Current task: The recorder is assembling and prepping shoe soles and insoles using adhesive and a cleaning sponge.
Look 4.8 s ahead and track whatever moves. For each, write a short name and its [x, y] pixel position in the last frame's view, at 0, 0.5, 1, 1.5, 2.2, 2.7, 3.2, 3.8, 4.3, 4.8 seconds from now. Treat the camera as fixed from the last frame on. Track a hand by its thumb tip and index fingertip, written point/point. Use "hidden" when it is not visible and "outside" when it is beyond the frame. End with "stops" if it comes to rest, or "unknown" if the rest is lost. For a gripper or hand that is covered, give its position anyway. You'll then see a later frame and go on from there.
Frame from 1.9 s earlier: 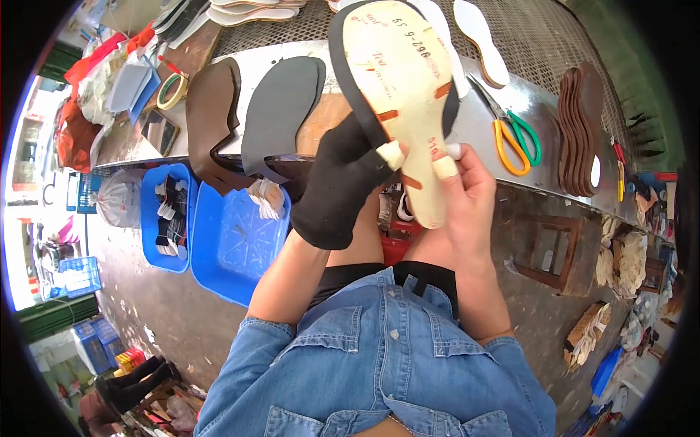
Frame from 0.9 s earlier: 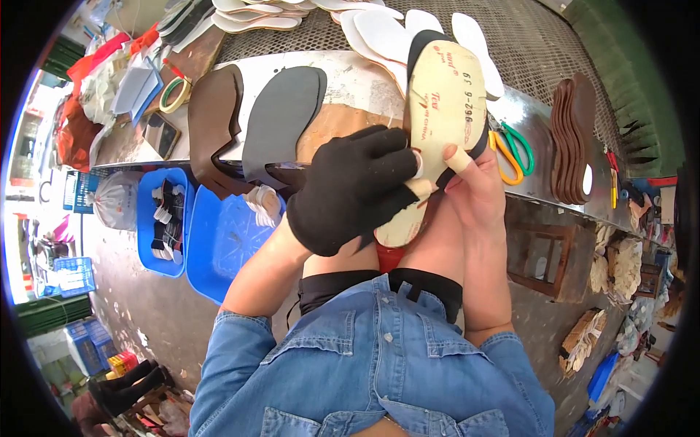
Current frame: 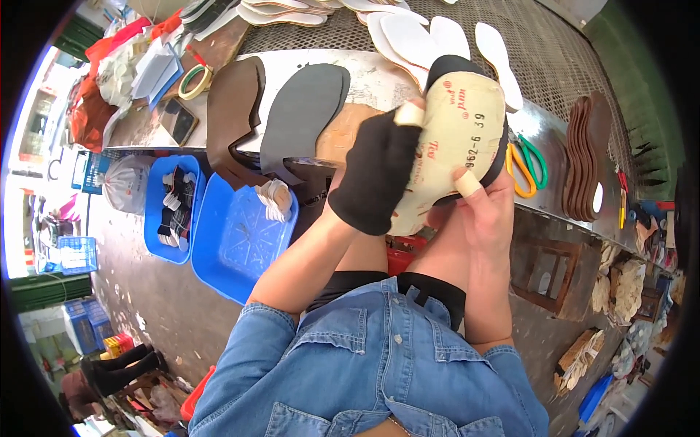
insole board with brown leather cover: [451, 142] [451, 150] [417, 165] [429, 148] [430, 156] [427, 177] [432, 183] [441, 217] [423, 145] [402, 118]
left hand: [424, 125]/[424, 108] [438, 168]/[440, 146] [397, 152]/[391, 76] [427, 149]/[424, 130] [427, 153]/[431, 134] [420, 153]/[427, 135] [423, 180]/[427, 146] [423, 220]/[435, 158] [393, 104]/[398, 56] [396, 118]/[399, 100]
right hand: [458, 171]/[456, 148] [464, 167]/[458, 143] [468, 201]/[467, 183] [463, 168]/[469, 172] [454, 147]/[443, 157] [446, 159]/[446, 165] [483, 164]/[487, 131] [537, 144]/[542, 127] [517, 124]/[514, 115] [464, 178]/[474, 165]

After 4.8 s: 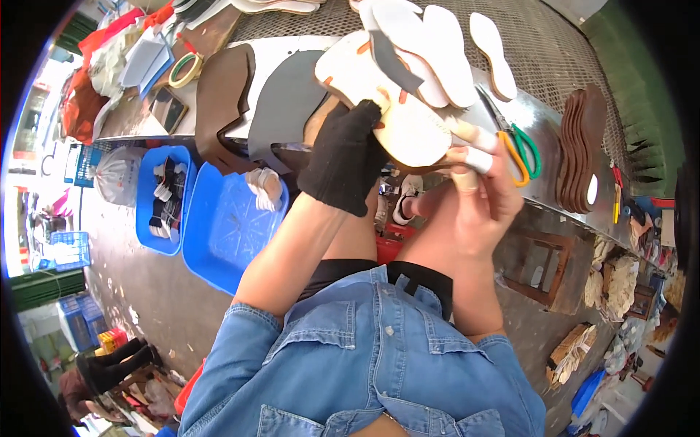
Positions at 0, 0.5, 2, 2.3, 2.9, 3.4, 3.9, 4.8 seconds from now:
insole board with brown leather cover: [383, 101] [384, 109] [403, 166] [411, 177] [413, 173] [414, 180] [400, 199] [324, 213]
left hand: [377, 102]/[382, 84] [377, 139]/[381, 106] [394, 135]/[393, 129] [400, 145]/[409, 134] [405, 145]/[405, 118] [408, 140]/[414, 115] [417, 157]/[413, 139] [405, 189]/[389, 116]
right hand: [448, 161]/[459, 147] [440, 165]/[445, 148] [427, 147]/[429, 140] [443, 116]/[442, 127] [444, 141]/[453, 146] [424, 134]/[426, 126] [449, 136]/[437, 140] [445, 139]/[419, 152]

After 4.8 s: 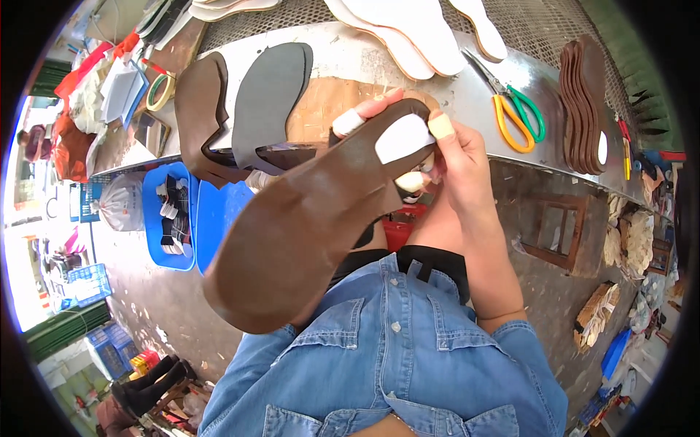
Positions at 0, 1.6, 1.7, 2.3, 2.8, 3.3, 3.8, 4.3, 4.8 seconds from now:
insole board with brown leather cover: [317, 213] [274, 205] [274, 204] [272, 237] [278, 260] [270, 235] [313, 190] [390, 155] [395, 156]
scissors with yellow and green handles: [506, 101] [424, 234] [425, 235] [418, 240] [417, 239] [429, 227] [499, 143] [509, 112] [509, 112]
left hand: [400, 178]/[373, 97] [328, 243]/[351, 205] [329, 242]/[352, 208] [344, 222]/[340, 190] [343, 224]/[336, 187] [336, 223]/[341, 186] [363, 244]/[400, 213] [380, 178]/[397, 159] [383, 152]/[384, 144]
right hand: [439, 114]/[413, 132] [435, 250]/[442, 221] [435, 251]/[441, 223] [419, 260]/[438, 237] [416, 258]/[433, 238] [436, 243]/[448, 222] [496, 164]/[516, 151] [411, 167]/[415, 146] [412, 118]/[426, 91]

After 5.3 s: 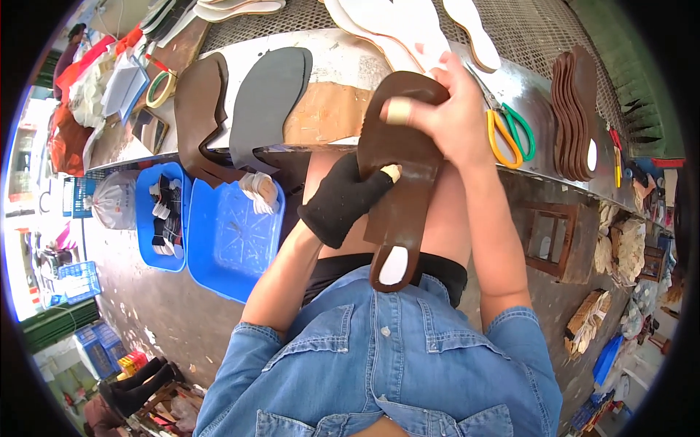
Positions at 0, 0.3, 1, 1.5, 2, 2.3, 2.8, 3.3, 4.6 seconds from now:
insole board with brown leather cover: [401, 175] [369, 121] [430, 111] [392, 100] [387, 87] [352, 71] [344, 78] [366, 74] [409, 82]
left hand: [393, 171]/[395, 169] [365, 133]/[364, 139] [433, 157]/[428, 145] [387, 122]/[392, 117] [401, 133]/[392, 104] [399, 140]/[383, 101] [343, 91]/[344, 74] [380, 88]/[358, 62] [398, 126]/[355, 46]
right hand: [394, 98]/[417, 60] [394, 135]/[414, 100] [458, 95]/[423, 89] [424, 128]/[412, 130] [423, 144]/[415, 132] [415, 159]/[415, 132] [398, 162]/[412, 111] [415, 108]/[424, 105] [465, 100]/[476, 82]

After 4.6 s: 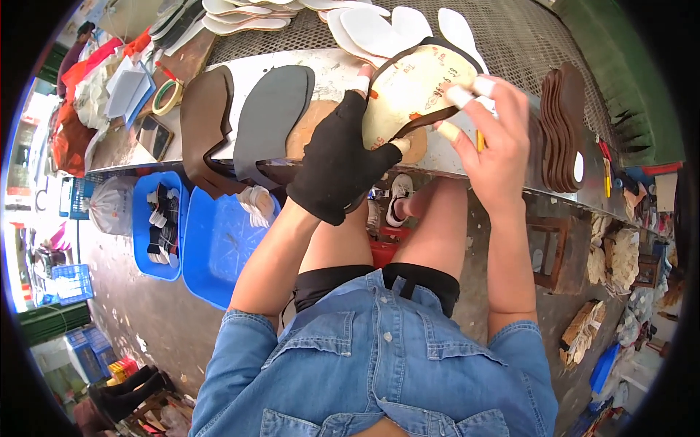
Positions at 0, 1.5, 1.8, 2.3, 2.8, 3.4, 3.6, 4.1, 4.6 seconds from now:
insole board with brown leather cover: [407, 104] [392, 151] [380, 145] [412, 145] [409, 141] [395, 137] [397, 139] [556, 98] [565, 105]
left hand: [396, 144]/[360, 69] [397, 140]/[385, 135] [369, 122]/[374, 116] [388, 144]/[394, 129] [395, 142]/[396, 129] [373, 121]/[384, 110] [368, 105]/[389, 98] [371, 114]/[389, 118] [341, 159]/[345, 148]
right hand: [457, 121]/[467, 104] [404, 162]/[403, 167] [385, 182]/[384, 166] [450, 124]/[417, 125] [434, 119]/[427, 136] [405, 153]/[409, 131] [405, 177]/[413, 170] [543, 162]/[554, 144] [545, 155]/[555, 145]

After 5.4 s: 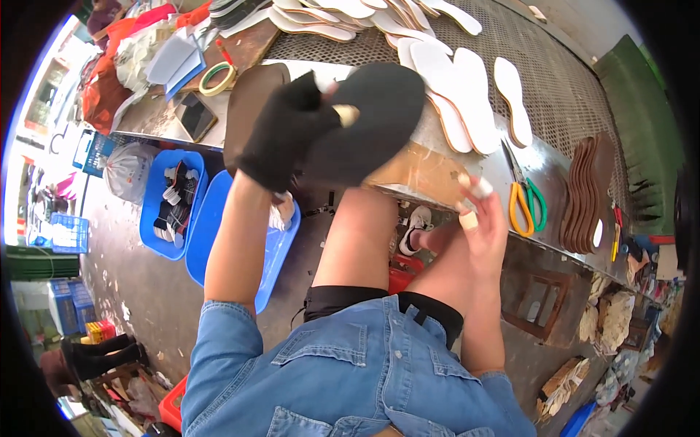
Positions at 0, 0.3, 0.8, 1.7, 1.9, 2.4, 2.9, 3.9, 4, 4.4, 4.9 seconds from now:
grey-backed brown leather piece: [366, 122] [439, 182] [456, 179] [493, 227] [446, 185] [445, 175] [430, 188] [425, 164] [431, 181] [442, 182] [429, 153]
grey-backed brown leather piece: hidden hidden hidden hidden hidden [437, 190] [447, 211] [327, 123] stops
white and cream insole board: [448, 87] [448, 87] [448, 87] [448, 87] [448, 87] [448, 87] [448, 87] [448, 87] [449, 82] [469, 68] [524, 178]
left hand: [355, 116]/[346, 105] [414, 173]/[409, 162] [288, 168]/[297, 143] [281, 156]/[290, 141] [413, 186]/[415, 159] [436, 191]/[436, 181] [432, 199]/[429, 185] [409, 140]/[423, 143] [423, 148]/[432, 150] [445, 152]/[446, 144] [404, 133]/[408, 122]
right hand: [461, 208]/[469, 184] [475, 172]/[484, 138] [488, 178]/[497, 156] [515, 195]/[512, 165] [475, 178]/[477, 158] [469, 194]/[481, 183] [457, 207]/[456, 195] [465, 162]/[467, 155] [485, 126]/[495, 114] [490, 102]/[496, 89] [535, 197]/[535, 170]

